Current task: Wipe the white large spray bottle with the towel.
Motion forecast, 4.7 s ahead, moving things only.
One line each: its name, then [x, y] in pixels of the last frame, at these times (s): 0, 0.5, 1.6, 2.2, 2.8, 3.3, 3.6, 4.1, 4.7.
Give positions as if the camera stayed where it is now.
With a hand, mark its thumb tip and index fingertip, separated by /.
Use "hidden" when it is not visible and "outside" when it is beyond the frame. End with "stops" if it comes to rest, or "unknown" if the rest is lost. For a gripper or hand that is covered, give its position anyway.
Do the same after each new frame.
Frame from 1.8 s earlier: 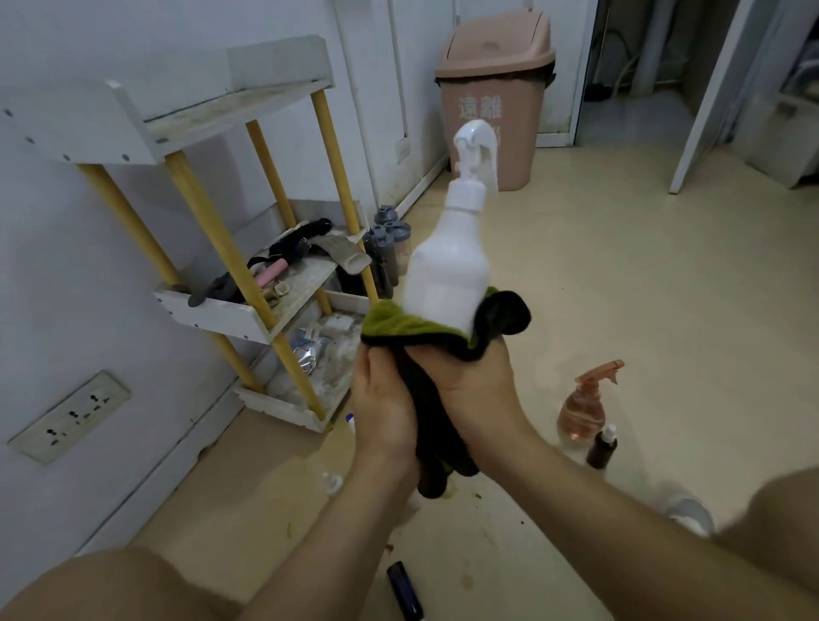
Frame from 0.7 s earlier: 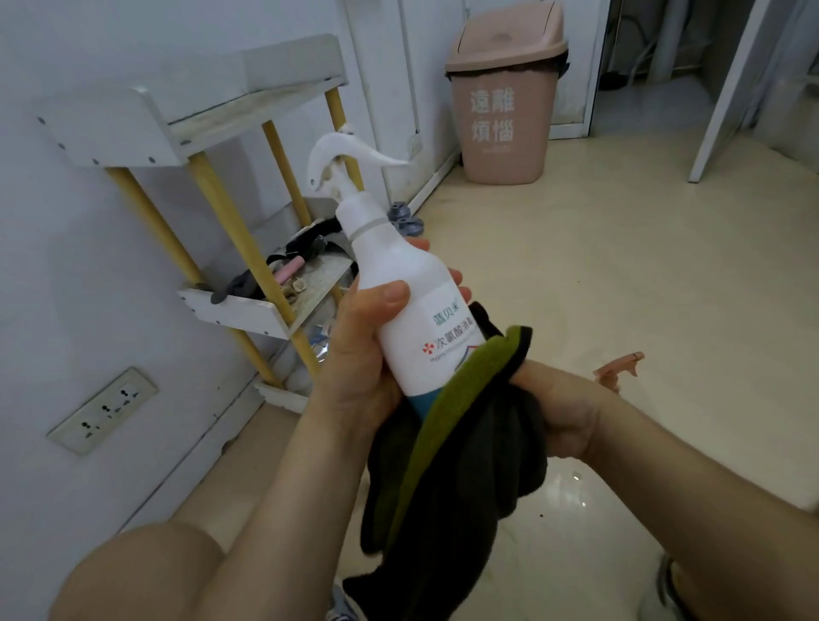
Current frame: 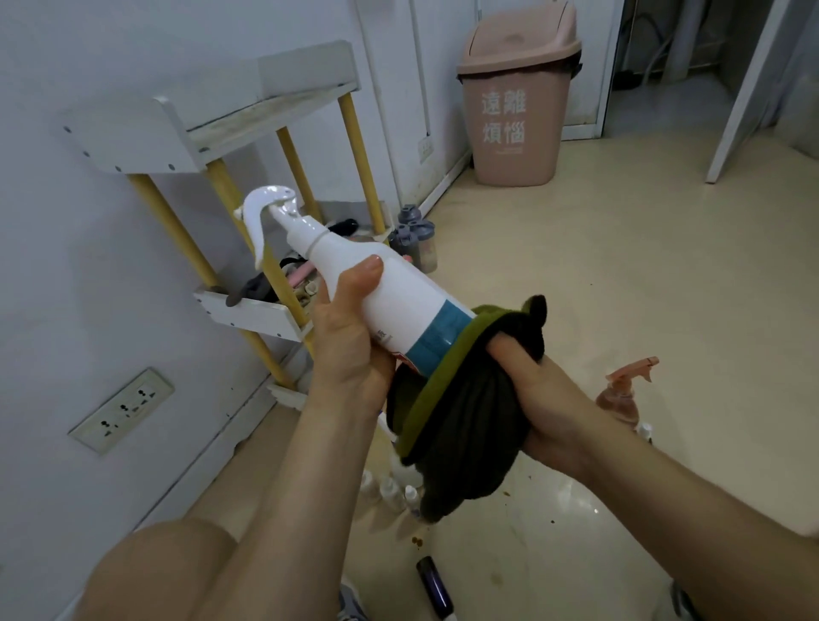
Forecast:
large white spray bottle with teal label: [397, 307] [429, 321] [488, 414] [473, 397] [505, 345] [553, 353] [546, 373] [609, 360] [620, 394]
green and dark grey towel: [467, 403] [499, 409] [538, 368] [521, 416] [563, 482] [600, 443] [620, 450] [636, 482] [657, 482]
left hand: [385, 261]/[375, 251] [462, 303]/[441, 283] [496, 373]/[508, 384] [478, 320]/[483, 336] [476, 279]/[472, 283] [516, 320]/[505, 323] [534, 340]/[547, 361] [634, 368]/[574, 335] [625, 396]/[594, 379]
right hand: [472, 333]/[453, 331] [461, 307]/[449, 327] [511, 246]/[490, 262] [492, 288]/[473, 305] [573, 342]/[558, 381] [608, 376]/[618, 373] [611, 397]/[625, 391] [680, 420]/[669, 414] [689, 454]/[671, 453]

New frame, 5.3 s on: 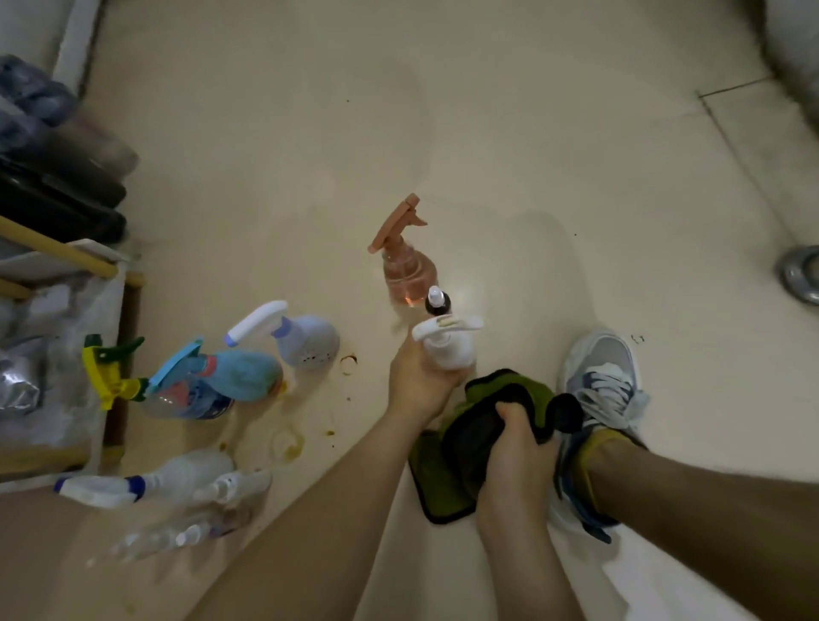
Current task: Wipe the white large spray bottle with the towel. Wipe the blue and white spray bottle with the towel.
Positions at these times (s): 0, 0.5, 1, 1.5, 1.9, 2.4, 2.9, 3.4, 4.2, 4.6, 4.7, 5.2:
large white spray bottle with teal label: [449, 348] [442, 370] stops
green and dark grey towel: [476, 438] [432, 425] [360, 433] [154, 544] outside hidden outside outside outside outside outside outside
pale blue spray bottle with white trigger: [297, 337] [297, 337] [254, 354] outside hidden hidden hidden outside hidden outside outside outside
left hand: [475, 361]/[445, 321] [316, 332]/[318, 312] [168, 331]/[178, 328] outside outside unknown
right hand: [499, 402]/[519, 399] [432, 429]/[424, 396] [341, 419]/[350, 407] [65, 513]/[50, 440] unknown

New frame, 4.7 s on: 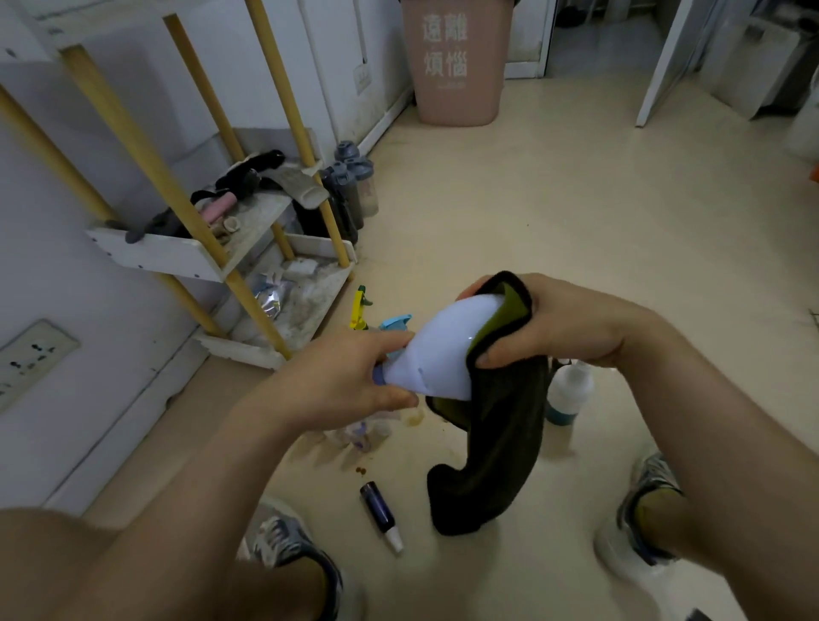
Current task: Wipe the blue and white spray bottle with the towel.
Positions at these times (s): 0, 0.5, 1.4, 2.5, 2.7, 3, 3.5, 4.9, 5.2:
green and dark grey towel: [499, 410] [451, 432] [460, 347] [434, 316] [430, 288] [473, 333] [488, 349] [418, 406] [424, 380]
pale blue spray bottle with white trigger: [442, 356] [407, 352] [504, 214] [427, 221] [473, 227] [508, 208] [482, 254] [390, 353] [398, 347]
left hand: [415, 396]/[429, 352] [374, 315]/[403, 316] [420, 405]/[422, 395] [439, 274]/[412, 198] [458, 267]/[420, 161] [402, 268]/[414, 240] [463, 295]/[461, 267] [391, 290]/[397, 271] [402, 283]/[392, 263]
right hand: [478, 363]/[452, 313] [411, 403]/[392, 338] [491, 251]/[492, 227] [418, 220]/[445, 212] [449, 252]/[430, 259] [473, 221]/[480, 242] [515, 210]/[499, 251] [440, 333]/[444, 293] [471, 258]/[461, 278]

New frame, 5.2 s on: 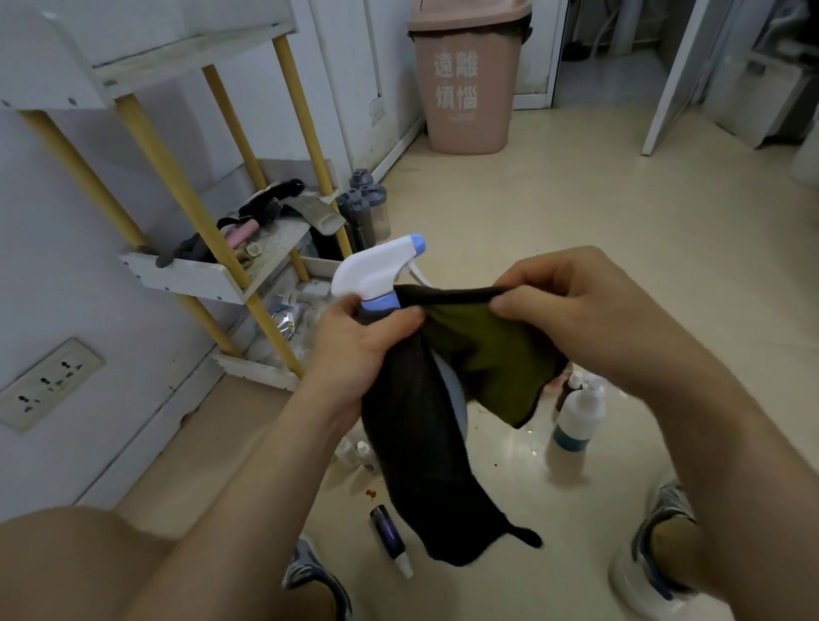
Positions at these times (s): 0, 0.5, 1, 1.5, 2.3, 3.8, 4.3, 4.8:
green and dark grey towel: [442, 403] [437, 368] [453, 354] [445, 368] [422, 337] [488, 370] [457, 394] [477, 428]
pale blue spray bottle with white trigger: [416, 371] [416, 304] [411, 286] [409, 279] [393, 235] [487, 269] [485, 287] [456, 292]
left hand: [420, 311]/[410, 292] [405, 262]/[416, 244] [388, 232]/[417, 245] [399, 214]/[394, 220] [419, 196]/[402, 182] [446, 264]/[486, 283] [427, 298]/[454, 296] [412, 303]/[444, 314]
right hand: [486, 289]/[477, 308] [441, 354]/[429, 310] [421, 364]/[452, 291] [473, 296]/[454, 295] [443, 315]/[443, 271] [529, 278]/[510, 273] [522, 249]/[488, 272] [498, 275]/[489, 260]

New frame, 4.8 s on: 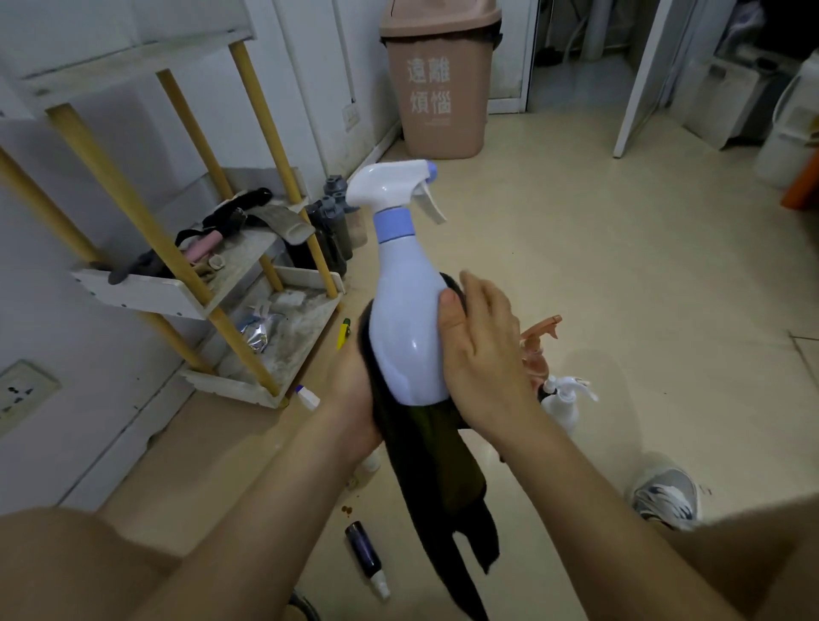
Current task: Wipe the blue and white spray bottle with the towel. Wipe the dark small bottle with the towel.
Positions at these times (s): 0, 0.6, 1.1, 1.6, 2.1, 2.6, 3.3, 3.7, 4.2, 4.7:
green and dark grey towel: [435, 448] [435, 419] [435, 416] [458, 489] [471, 481] [492, 415] [507, 398] [500, 398] [485, 415] [429, 471]
pale blue spray bottle with white trigger: [409, 307] [455, 330] [536, 339] [465, 352] [522, 392] [625, 275] [589, 387] [586, 401] stops
left hand: [368, 319]/[399, 329] [431, 306]/[472, 320] [485, 318]/[489, 299] [429, 374]/[457, 371] [470, 382]/[494, 393] [508, 373]/[500, 350] [500, 392]/[510, 380] [485, 367]/[499, 356] [467, 321]/[467, 363] [365, 393]/[378, 383]
right hand: [449, 289]/[445, 272] [424, 297]/[439, 264] [546, 260]/[524, 285] [424, 320]/[444, 300] [512, 341]/[527, 352] [609, 228]/[616, 247] [587, 394]/[588, 392] [630, 389]/[628, 366] [493, 370]/[497, 374] [449, 404]/[438, 409]

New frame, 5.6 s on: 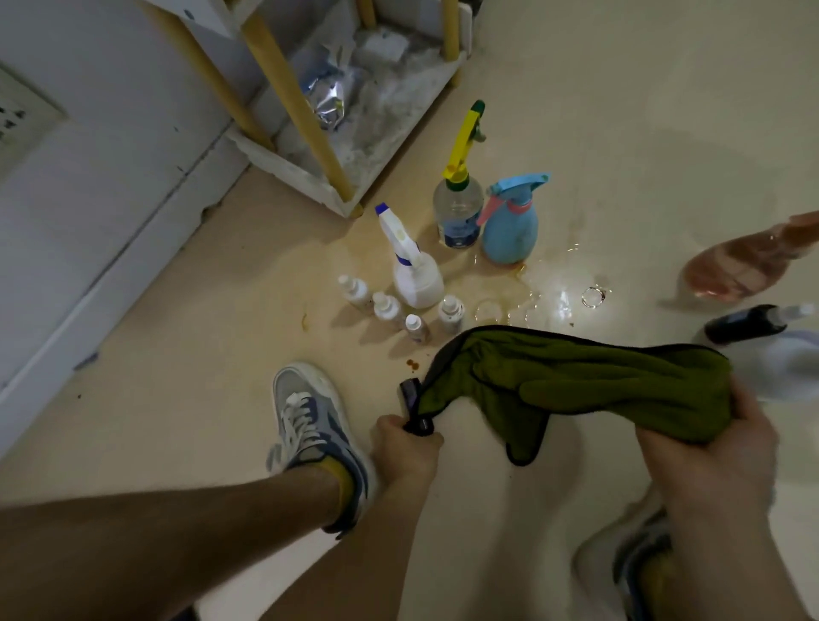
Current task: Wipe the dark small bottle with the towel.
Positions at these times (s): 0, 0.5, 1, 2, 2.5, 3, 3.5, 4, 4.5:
green and dark grey towel: [569, 384] [617, 438] outside hidden hidden hidden hidden outside outside
small dark purple bottle with white nozzle: [415, 407] [405, 372] [659, 344] hidden hidden hidden hidden hidden hidden
left hand: [441, 440]/[417, 432] [384, 412]/[389, 402] [586, 588]/[586, 359] unknown
right hand: [712, 358]/[708, 357] outside/[717, 330] unknown

